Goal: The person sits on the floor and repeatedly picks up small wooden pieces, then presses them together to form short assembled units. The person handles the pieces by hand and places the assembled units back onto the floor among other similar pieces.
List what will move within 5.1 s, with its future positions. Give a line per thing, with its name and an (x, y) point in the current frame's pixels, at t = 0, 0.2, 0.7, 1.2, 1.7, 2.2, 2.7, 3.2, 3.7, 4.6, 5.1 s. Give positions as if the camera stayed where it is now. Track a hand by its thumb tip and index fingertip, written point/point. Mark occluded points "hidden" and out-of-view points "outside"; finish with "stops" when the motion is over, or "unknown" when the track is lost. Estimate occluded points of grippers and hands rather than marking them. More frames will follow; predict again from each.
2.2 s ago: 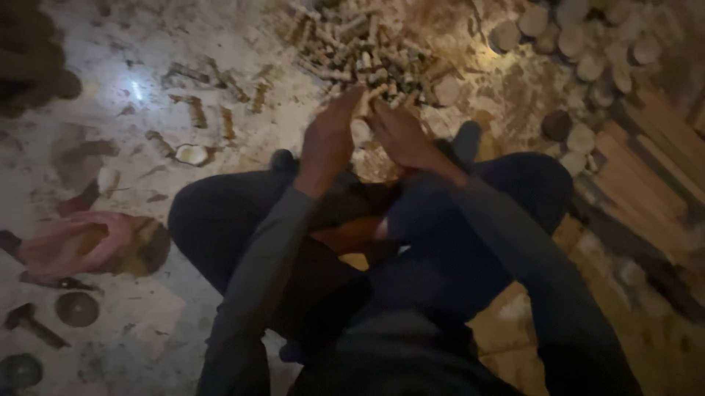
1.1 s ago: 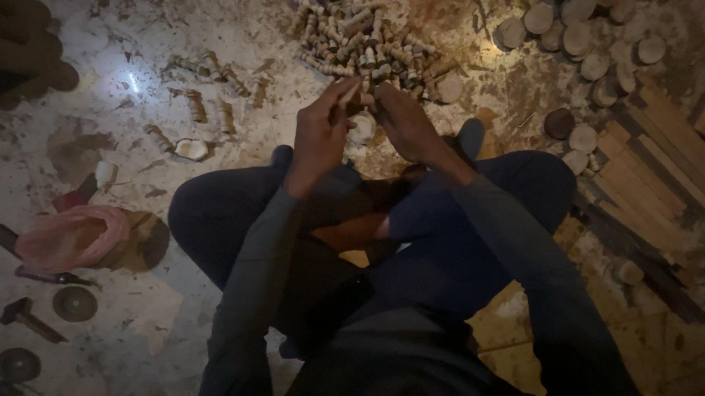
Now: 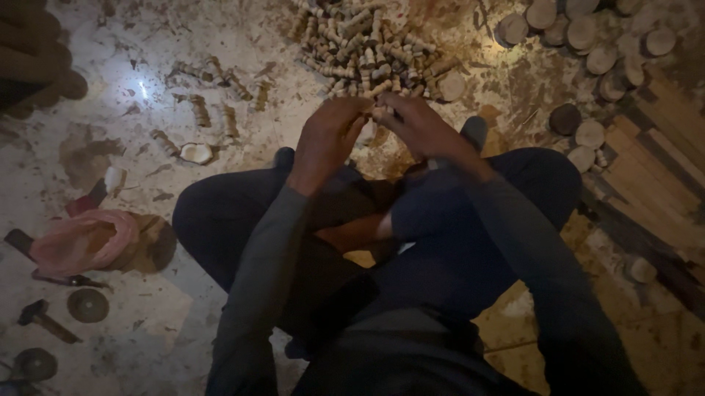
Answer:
small turned wooden spindle: (380, 112) (371, 99) (354, 104) (355, 97) (342, 98) (355, 99) (336, 99) (333, 102) (319, 103) stops
folded piece of sandpaper: (362, 112) (355, 107) (336, 114) (332, 115) (318, 118) (329, 115) (317, 122) (312, 123) (292, 125) (296, 117) (296, 124)
left hand: (364, 119)/(367, 100) (354, 116)/(357, 96) (343, 125)/(344, 99) (328, 127)/(333, 103) (325, 120)/(326, 100) (323, 129)/(330, 102) (318, 127)/(314, 105) (304, 133)/(308, 101) (292, 125)/(294, 99) (303, 127)/(297, 100) (303, 126)/(294, 104)
right hand: (378, 109)/(382, 116) (382, 90)/(377, 108) (355, 105)/(361, 108) (358, 92)/(360, 112) (345, 90)/(346, 103) (354, 91)/(360, 112) (335, 87)/(339, 112) (329, 89)/(342, 115) (317, 94)/(323, 110) stops

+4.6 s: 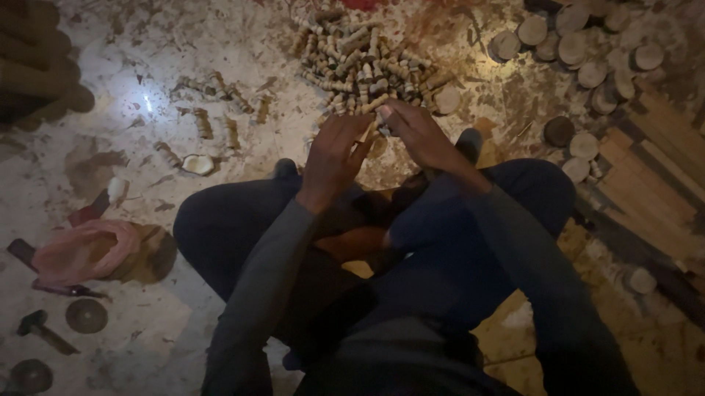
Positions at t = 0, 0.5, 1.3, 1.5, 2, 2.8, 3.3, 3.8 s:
right hand: (385, 110)/(385, 124) (381, 110)/(385, 124) (377, 121)/(382, 121) (386, 114)/(389, 123) (382, 124)/(385, 122) stops

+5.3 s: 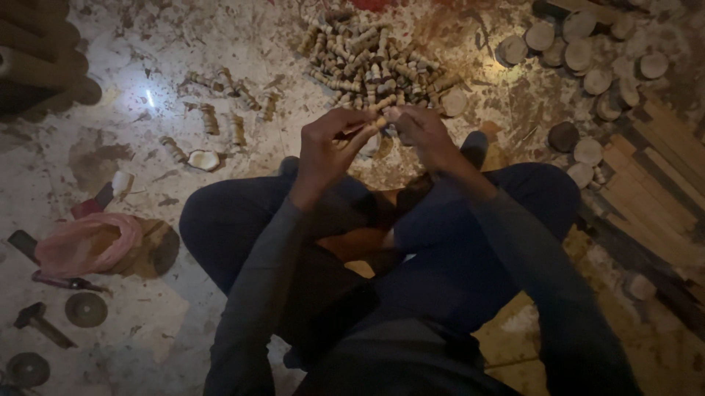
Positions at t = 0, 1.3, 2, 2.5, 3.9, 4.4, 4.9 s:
small turned wooden spindle: (380, 122) (381, 119) (373, 116) (379, 105) (378, 107) (373, 113) (364, 120)
folded piece of sandpaper: (352, 130) (350, 126) (340, 125) (337, 112) (341, 112) (349, 115) (341, 119)
left hand: (373, 128)/(368, 111) (371, 127)/(367, 111) (358, 117)/(350, 106) (350, 110)/(350, 96) (358, 116)/(356, 94) (360, 114)/(358, 99) (348, 118)/(348, 105)
right hand: (392, 109)/(386, 124) (387, 121)/(386, 122) (372, 128)/(372, 118) (385, 115)/(383, 107) (383, 113)/(383, 99) (376, 124)/(376, 110) (369, 123)/(367, 138)

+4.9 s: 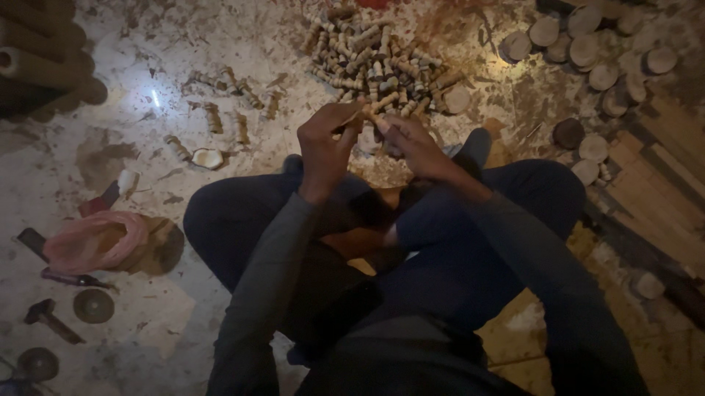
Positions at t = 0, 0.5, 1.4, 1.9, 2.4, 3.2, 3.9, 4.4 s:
folded piece of sandpaper: (350, 118) (359, 117) (351, 116) (357, 122) (344, 112) (360, 120) (382, 129) (359, 116)
left hand: (358, 116)/(359, 102) (361, 123)/(364, 102) (361, 115)/(362, 96) (353, 127)/(364, 107) (356, 110)/(357, 92) (356, 120)/(362, 98) (369, 138)/(379, 113) (349, 124)/(357, 97)
right hand: (380, 122)/(378, 138) (385, 124)/(389, 128) (383, 125)/(382, 124) (396, 112)/(385, 127) (383, 118)/(374, 118) (384, 118)/(385, 104) (372, 123)/(370, 118) (264, 114)/(263, 92)

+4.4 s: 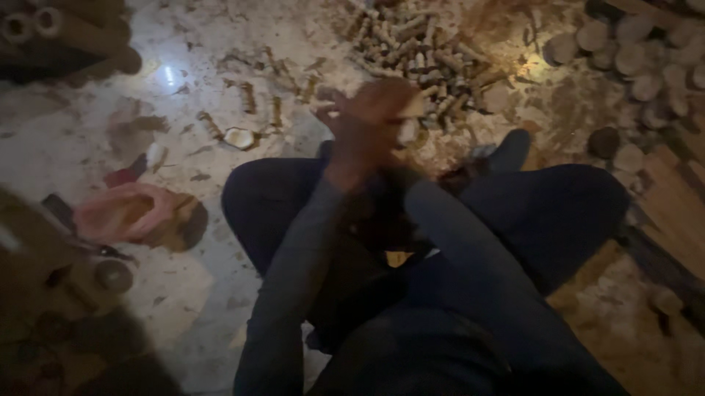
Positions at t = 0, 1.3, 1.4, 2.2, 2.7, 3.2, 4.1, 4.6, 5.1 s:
folded piece of sandpaper: (411, 108) (393, 97) (395, 99) (407, 99) (412, 104) (412, 103) (410, 97) (421, 98) (421, 98)
left hand: (398, 116)/(413, 88) (392, 100)/(398, 83) (398, 105)/(406, 88) (416, 108)/(419, 85) (413, 110)/(417, 84) (414, 111)/(418, 82) (408, 105)/(419, 78) stops
right hand: (302, 99)/(303, 76) (424, 117)/(427, 95) (423, 120)/(426, 99) (427, 113)/(428, 102) (425, 112)/(427, 106) (430, 118)/(427, 102) (427, 109)/(417, 95) (431, 108)/(424, 101) (428, 111)/(422, 89)

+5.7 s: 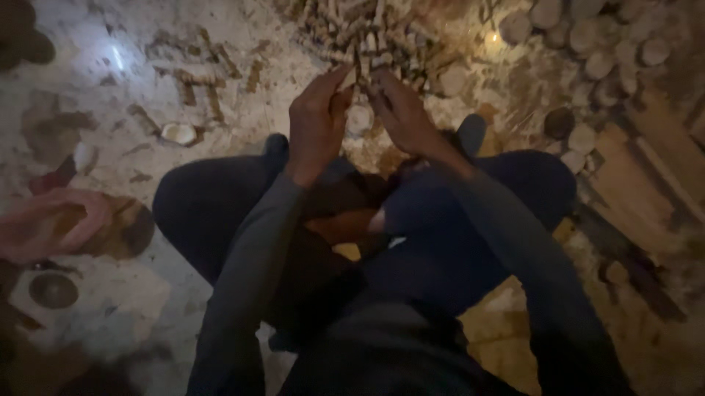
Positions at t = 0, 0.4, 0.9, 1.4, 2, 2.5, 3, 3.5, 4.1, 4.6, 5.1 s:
folded piece of sandpaper: (348, 79) (362, 86) (365, 90) (361, 86) (354, 90) (354, 85) (355, 90) (349, 87) (352, 86) (329, 80) (330, 85)
left hand: (346, 90)/(350, 65) (349, 99)/(353, 71) (345, 99)/(354, 71) (341, 98)/(348, 72) (334, 102)/(343, 72) (337, 99)/(343, 70) (337, 99)/(344, 70) (335, 98)/(341, 71) (339, 104)/(345, 74) (325, 92)/(328, 63) (337, 94)/(342, 70)
right hand: (377, 89)/(372, 81) (372, 94)/(371, 85) (380, 88)/(376, 67) (375, 87)/(374, 87) (362, 92)/(360, 83) (363, 96)/(354, 77) (366, 86)/(363, 84) (365, 94)/(363, 73) (370, 92)/(362, 85) (375, 80)/(369, 72) (359, 98)/(359, 79)

